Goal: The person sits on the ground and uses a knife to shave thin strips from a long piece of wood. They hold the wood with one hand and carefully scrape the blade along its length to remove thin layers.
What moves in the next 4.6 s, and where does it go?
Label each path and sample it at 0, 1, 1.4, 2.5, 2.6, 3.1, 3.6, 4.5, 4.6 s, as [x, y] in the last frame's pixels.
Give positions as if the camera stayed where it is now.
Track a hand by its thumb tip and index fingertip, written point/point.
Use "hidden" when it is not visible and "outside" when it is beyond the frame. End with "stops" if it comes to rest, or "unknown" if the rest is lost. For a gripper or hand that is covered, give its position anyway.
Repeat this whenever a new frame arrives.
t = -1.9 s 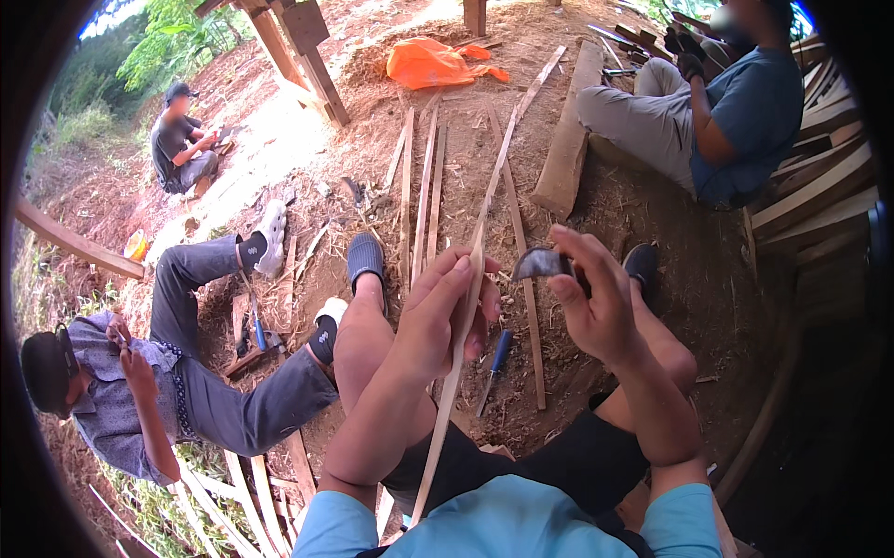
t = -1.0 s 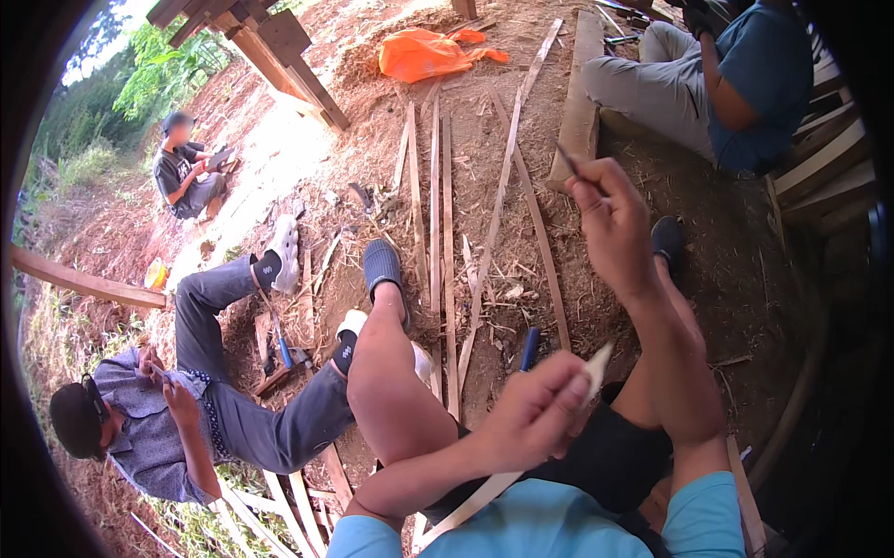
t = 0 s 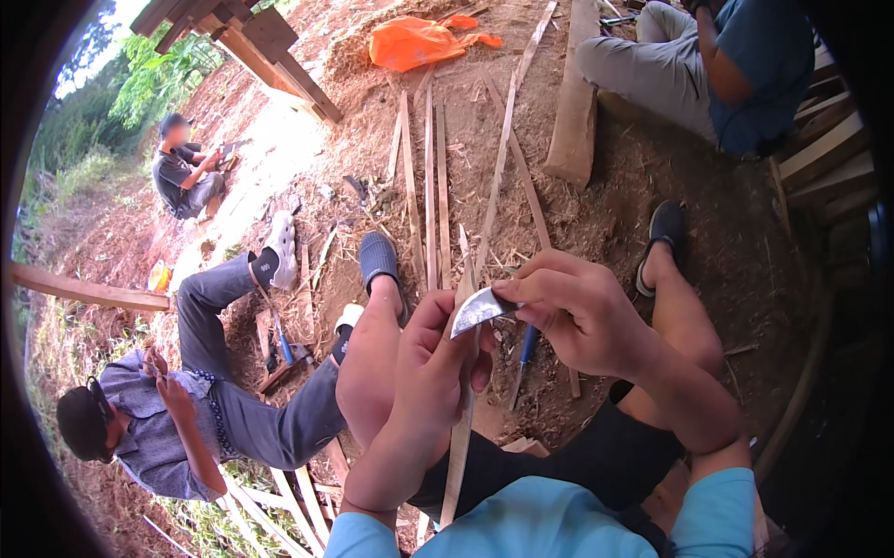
long pale wood strip with pointed tip: [462, 416] [438, 424] [453, 449] [438, 438] [445, 439] [457, 436] [442, 442] [441, 445] [445, 450]
small knife with curved blade: [494, 301] [488, 284] [498, 279] [475, 305] [476, 311] [490, 294] [480, 303] [492, 299] [492, 294]
left hand: [464, 311]/[472, 303] [446, 312]/[455, 309] [472, 325]/[466, 318] [473, 321]/[470, 312] [480, 323]/[480, 312] [489, 314]/[491, 298] [485, 320]/[483, 310] [493, 323]/[484, 318] [500, 327]/[488, 325]
right hand: [526, 301]/[507, 284] [511, 297]/[496, 273] [523, 286]/[509, 264] [503, 323]/[492, 286] [504, 327]/[491, 290] [512, 312]/[500, 273] [510, 312]/[485, 280] [514, 310]/[494, 276] [515, 302]/[498, 267]

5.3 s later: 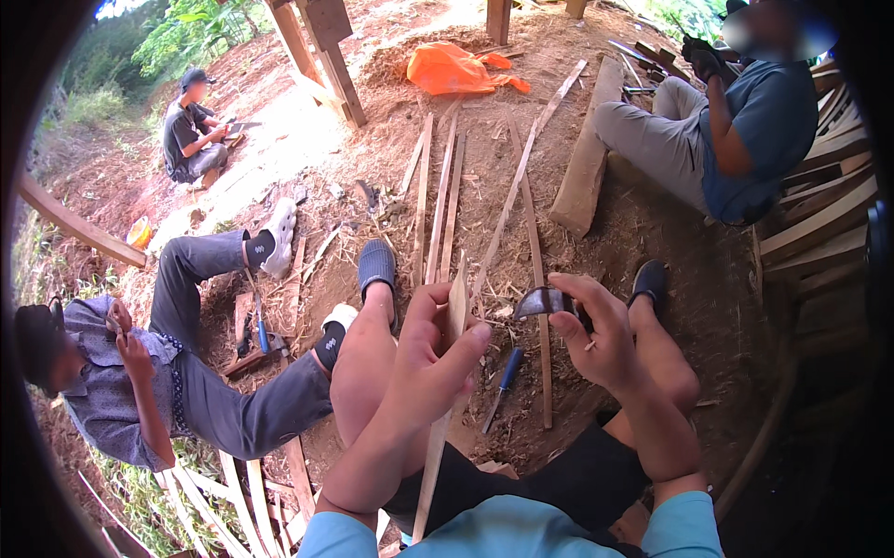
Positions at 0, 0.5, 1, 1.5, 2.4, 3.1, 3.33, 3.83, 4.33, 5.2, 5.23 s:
long pale wood strip with pointed tip: [440, 425] [463, 428] [473, 426] [466, 438] [459, 413] [482, 429] [475, 440] [477, 442] [474, 450] [477, 417] [476, 418]
small knife with curved blade: [550, 300] [514, 325] [520, 324] [529, 321] [521, 319] [548, 275] [617, 242] [555, 286] [551, 288] [528, 301] [527, 301]
left hand: [484, 326]/[466, 297] [491, 333]/[486, 312] [497, 337]/[486, 308] [507, 336]/[493, 318] [466, 320]/[478, 321] [513, 337]/[508, 336] [521, 335]/[519, 334] [509, 324]/[507, 328] [507, 329]/[508, 330] [492, 321]/[494, 319] [491, 320]/[493, 319]
right hand: [551, 312]/[555, 278] [536, 337]/[527, 318] [537, 339]/[534, 321] [542, 332]/[542, 313] [533, 330]/[534, 308] [564, 273]/[569, 259] [615, 259]/[617, 247] [558, 296]/[563, 277] [553, 300]/[558, 281] [537, 315]/[538, 288] [537, 314]/[538, 286]

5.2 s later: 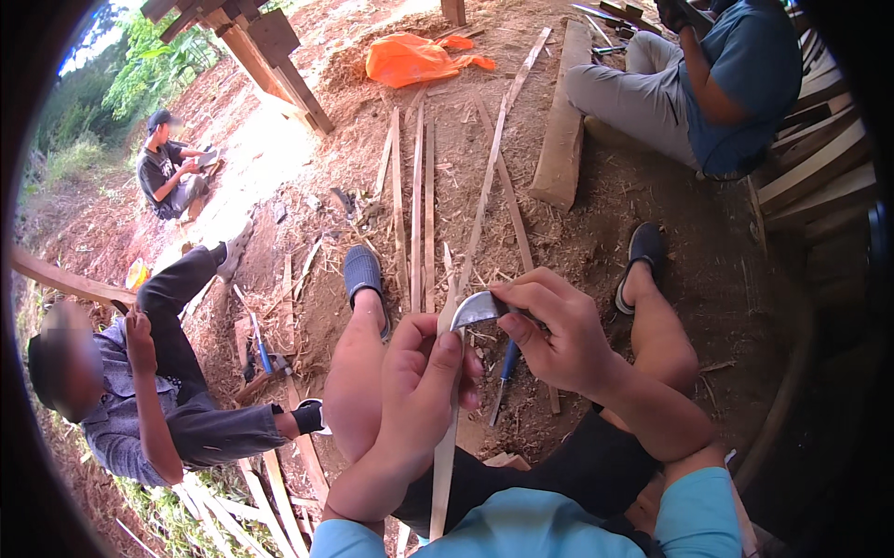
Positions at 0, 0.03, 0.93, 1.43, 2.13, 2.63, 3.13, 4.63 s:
long pale wood strip with pointed tip: [447, 432] [446, 433] [442, 455] [446, 458] [465, 453] [463, 446] [447, 446] [431, 451]
small knife with curved blade: [490, 304] [490, 304] [502, 310] [501, 315] [535, 295] [490, 279] [493, 267] [474, 303]
left hand: [451, 332]/[457, 328] [449, 331]/[456, 327] [467, 340]/[482, 332] [476, 343]/[488, 340] [503, 335]/[509, 341] [496, 316]/[497, 313] [472, 316]/[478, 312] [480, 333]/[459, 336]
right hand: [502, 317]/[500, 288] [503, 317]/[500, 286] [514, 323]/[501, 297] [519, 328]/[507, 301] [536, 311]/[535, 272] [518, 305]/[511, 276] [525, 299]/[521, 254] [488, 311]/[480, 286]

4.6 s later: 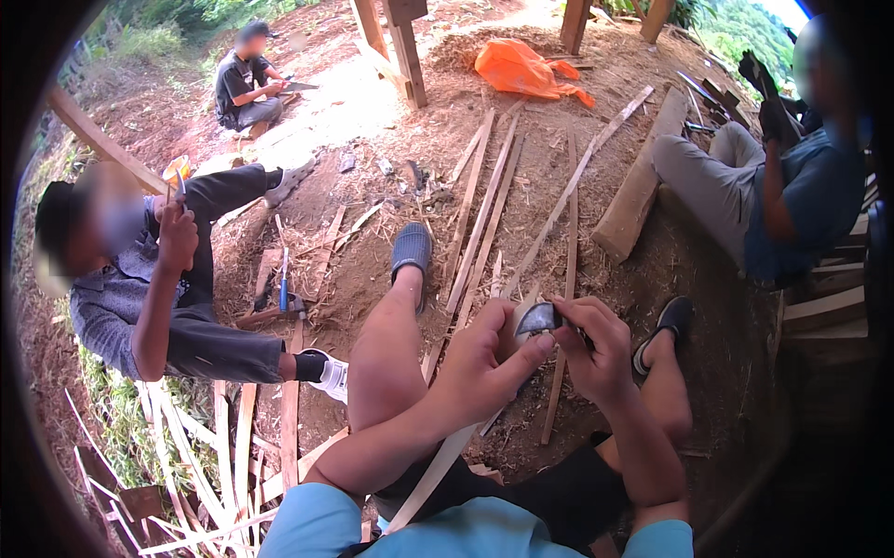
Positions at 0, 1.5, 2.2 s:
long pale wood strip with pointed tip: [458, 439] [477, 435] [475, 433]
small knife with curved blade: [548, 317] [585, 303] [582, 311]
left hand: [547, 345]/[522, 341] [578, 331]/[552, 322] [571, 327]/[553, 318]
right hand: [557, 328]/[558, 304] [593, 323]/[591, 301] [590, 325]/[585, 304]

